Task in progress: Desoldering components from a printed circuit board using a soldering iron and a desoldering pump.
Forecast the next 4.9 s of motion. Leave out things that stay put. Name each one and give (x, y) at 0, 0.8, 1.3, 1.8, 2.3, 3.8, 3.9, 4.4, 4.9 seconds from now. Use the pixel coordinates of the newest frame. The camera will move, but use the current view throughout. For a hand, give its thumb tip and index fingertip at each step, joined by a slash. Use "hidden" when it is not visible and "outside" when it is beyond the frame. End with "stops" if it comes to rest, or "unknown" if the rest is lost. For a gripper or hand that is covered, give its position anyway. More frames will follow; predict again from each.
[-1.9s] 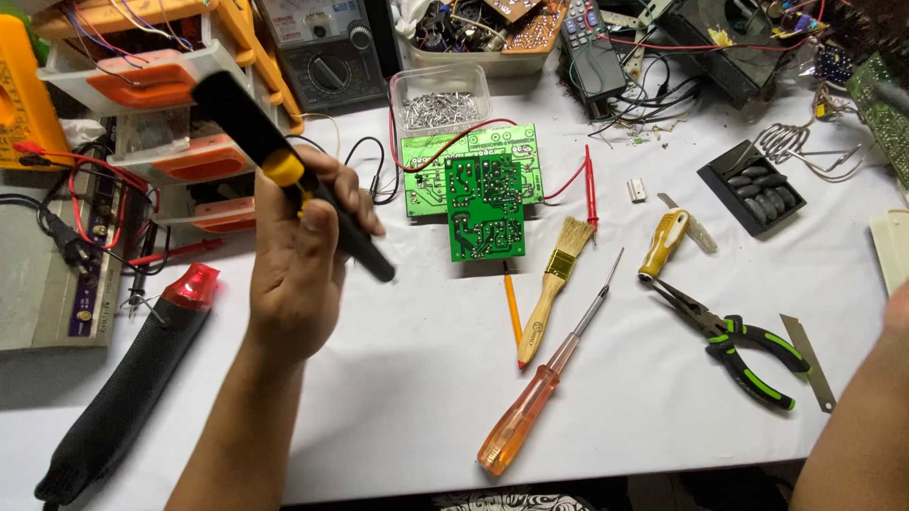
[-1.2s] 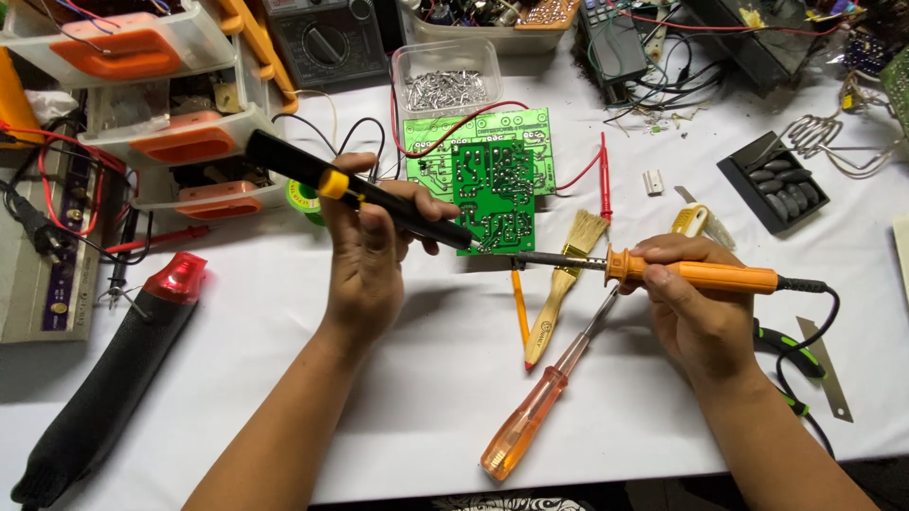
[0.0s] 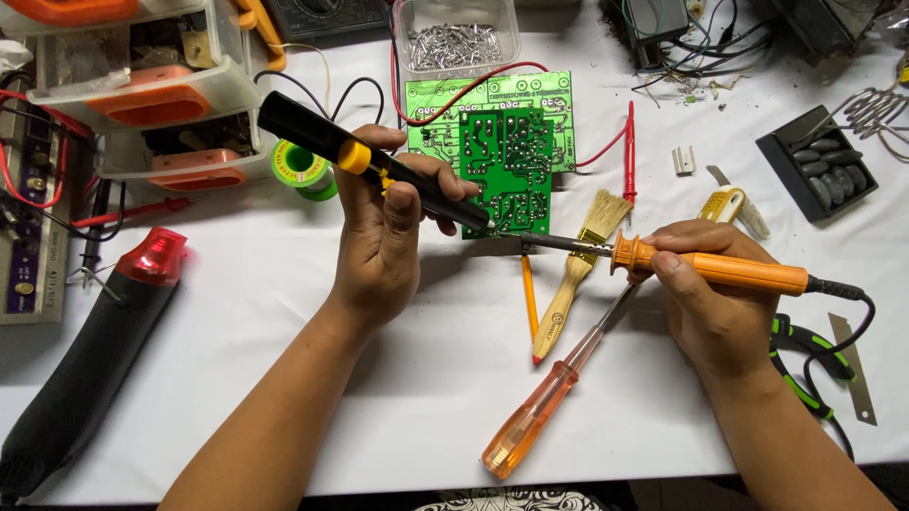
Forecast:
black and yellow desoldering pump: (378, 166) (385, 183) (413, 222) (422, 239) (300, 144) outside outside (215, 24) (339, 195)
orange-handled soldering iron: (656, 260) (656, 258) (655, 258) (661, 257) (685, 251) (691, 255) (691, 254) (680, 262) (643, 246)
left hand: (397, 189)/(403, 152) (414, 214)/(414, 174) (451, 248)/(438, 207) (455, 261)/(439, 231) (324, 158)/(268, 69) outside outside (243, 70)/outside (369, 230)/(374, 186)
right hand: (662, 257)/(670, 249) (665, 258)/(668, 245) (664, 255)/(666, 245) (669, 257)/(670, 247) (700, 251)/(695, 238) (700, 255)/(698, 247) (702, 254)/(700, 245) (691, 261)/(693, 253) (652, 243)/(655, 239)

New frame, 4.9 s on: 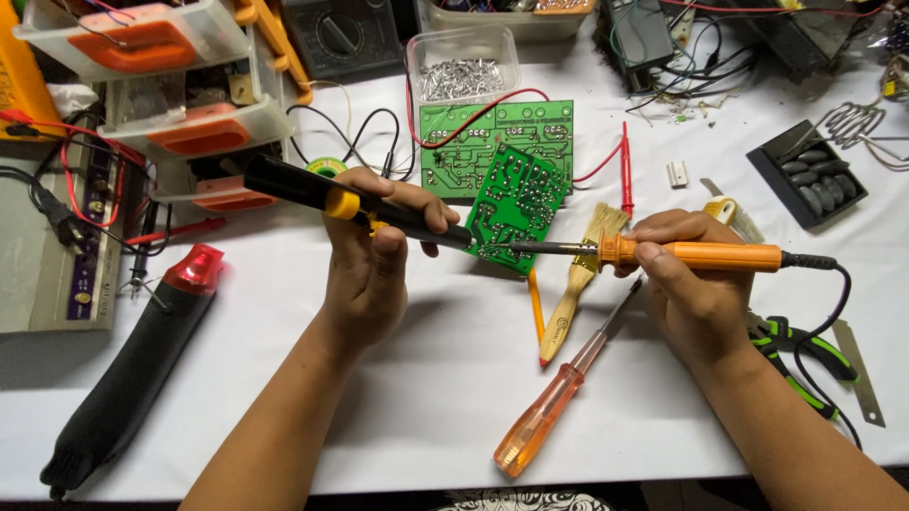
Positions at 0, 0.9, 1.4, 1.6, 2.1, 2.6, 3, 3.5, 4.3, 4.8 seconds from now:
black and yellow desoldering pump: (362, 207) (380, 205) (379, 203) (378, 203) (379, 204) (383, 208) (387, 227) (391, 227) (390, 228) (404, 240)
left hand: (388, 236)/(392, 200) (411, 232)/(407, 201) (407, 230)/(408, 200) (409, 230)/(406, 200) (411, 233)/(407, 201) (414, 235)/(410, 203) (418, 253)/(412, 212) (420, 252)/(417, 214) (420, 253)/(412, 214) (435, 265)/(426, 230)

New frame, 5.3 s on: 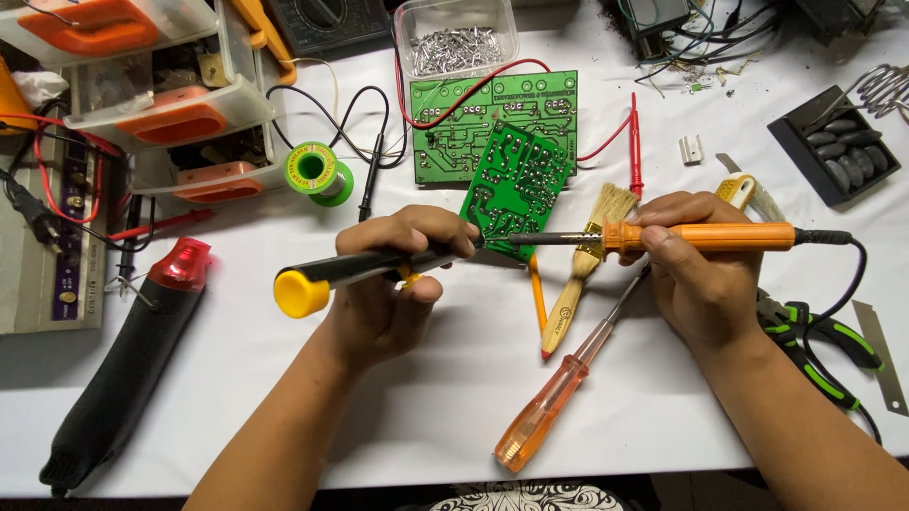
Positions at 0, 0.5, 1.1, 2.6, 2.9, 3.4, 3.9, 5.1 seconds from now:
black and yellow desoldering pump: (395, 261) (326, 55) outside (368, 210) (367, 204) (365, 202) (366, 202) (375, 231)
orange-handled soldering iron: (642, 238) (660, 231) (666, 231) (629, 244) stops
left hand: (423, 290)/(410, 250) (197, 33)/(333, 53) outside (400, 237)/(393, 191) (401, 233)/(393, 191) (401, 231)/(394, 190) (401, 229)/(392, 190) (410, 255)/(401, 214)
right hand: (651, 234)/(647, 230) (670, 228)/(671, 222) (673, 227)/(674, 227) (641, 241)/(640, 233) stops

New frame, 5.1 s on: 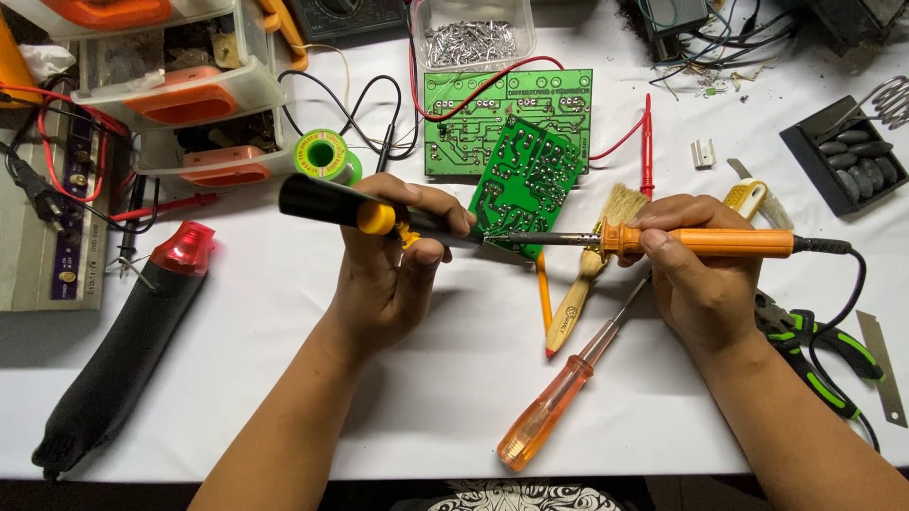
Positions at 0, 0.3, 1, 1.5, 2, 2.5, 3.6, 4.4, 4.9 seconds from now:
black and yellow desoldering pump: (389, 220) (400, 228) (382, 231) outside outside outside (469, 41) (327, 248) (327, 248)
orange-handled soldering iron: (641, 240) (640, 241) (659, 236) (678, 231) (675, 230) (692, 228) (781, 225) (750, 221) (763, 222)
left hand: (424, 246)/(415, 205) (437, 253)/(426, 210) (415, 258)/(400, 220) outside outside outside (458, 74)/(515, 9) (429, 236)/(428, 182) (478, 245)/(483, 214)
right hand: (651, 237)/(656, 230) (651, 235)/(654, 231) (672, 232)/(671, 228) (687, 226)/(685, 226) (687, 224)/(684, 223) (704, 226)/(697, 225) (797, 221)/(803, 216) (763, 218)/(766, 214) (778, 217)/(778, 212)

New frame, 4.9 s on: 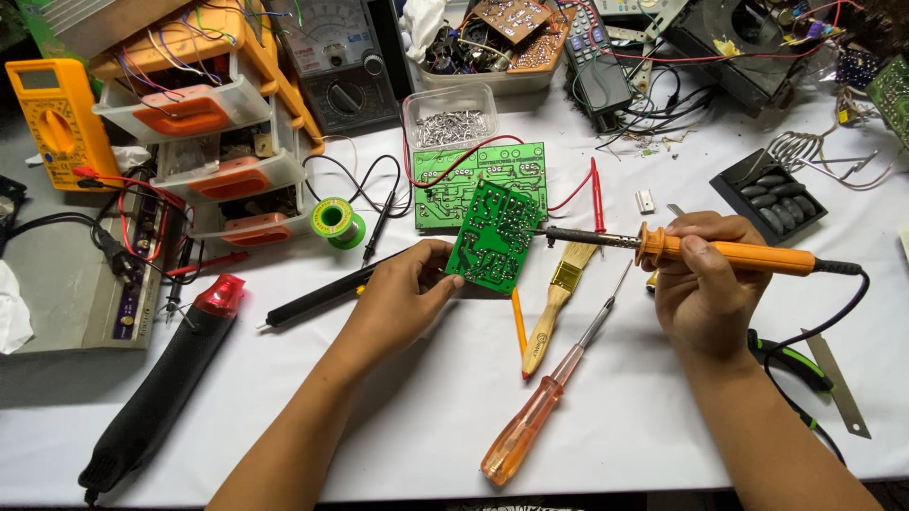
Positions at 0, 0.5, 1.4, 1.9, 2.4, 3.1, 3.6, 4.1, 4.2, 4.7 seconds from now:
small dark green circuit board: (494, 237) (496, 225) (499, 226) (483, 226) (469, 227) (467, 233) (485, 258) (477, 280) (472, 283) (473, 292)
thin orange pencil-like tool: (520, 321) (520, 321) (520, 321) (520, 321) (520, 321) (520, 321) (520, 321) (507, 333) stops
left hand: (458, 281)/(462, 256) (450, 247)/(457, 248) (454, 253)/(463, 251) (439, 252)/(454, 236) (424, 248)/(432, 233) (422, 248)/(434, 231) (448, 262)/(456, 242) (451, 283)/(455, 260) (448, 283)/(454, 263) (454, 300)/(453, 281)

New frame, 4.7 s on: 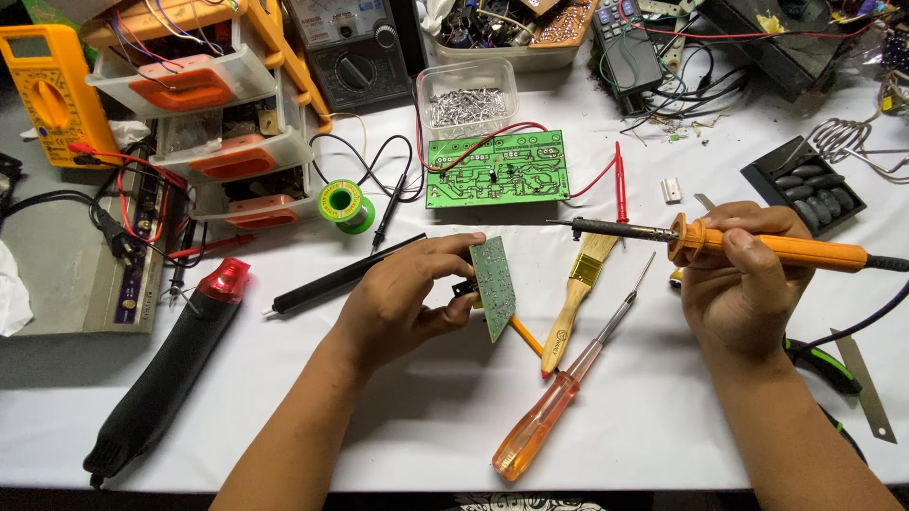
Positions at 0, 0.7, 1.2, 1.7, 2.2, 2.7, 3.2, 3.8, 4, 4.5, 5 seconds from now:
orange-handled soldering iron: (713, 243) (712, 242) (713, 242) (873, 213) outside outside outside outside stops
small dark green circuit board: (493, 287) (490, 297) (478, 289) (469, 283) (461, 286) (461, 286) (464, 284) (468, 283) (474, 282) (497, 285) (500, 292)
left hand: (472, 295)/(471, 275) (465, 292)/(466, 273) (443, 281)/(438, 267) (430, 258)/(430, 246) (427, 267)/(433, 252) (427, 265)/(433, 251) (428, 265)/(434, 248) (436, 266)/(442, 249) (446, 266)/(452, 248) (462, 277)/(467, 260) (463, 280)/(467, 268)
right hand: (733, 239)/(733, 241) (734, 240)/(731, 243) (736, 240)/(734, 243) (900, 211)/outside outside outside outside (453, 355)/(486, 212) (468, 333)/(470, 229) (495, 323)/(484, 230) (498, 325)/(488, 234)

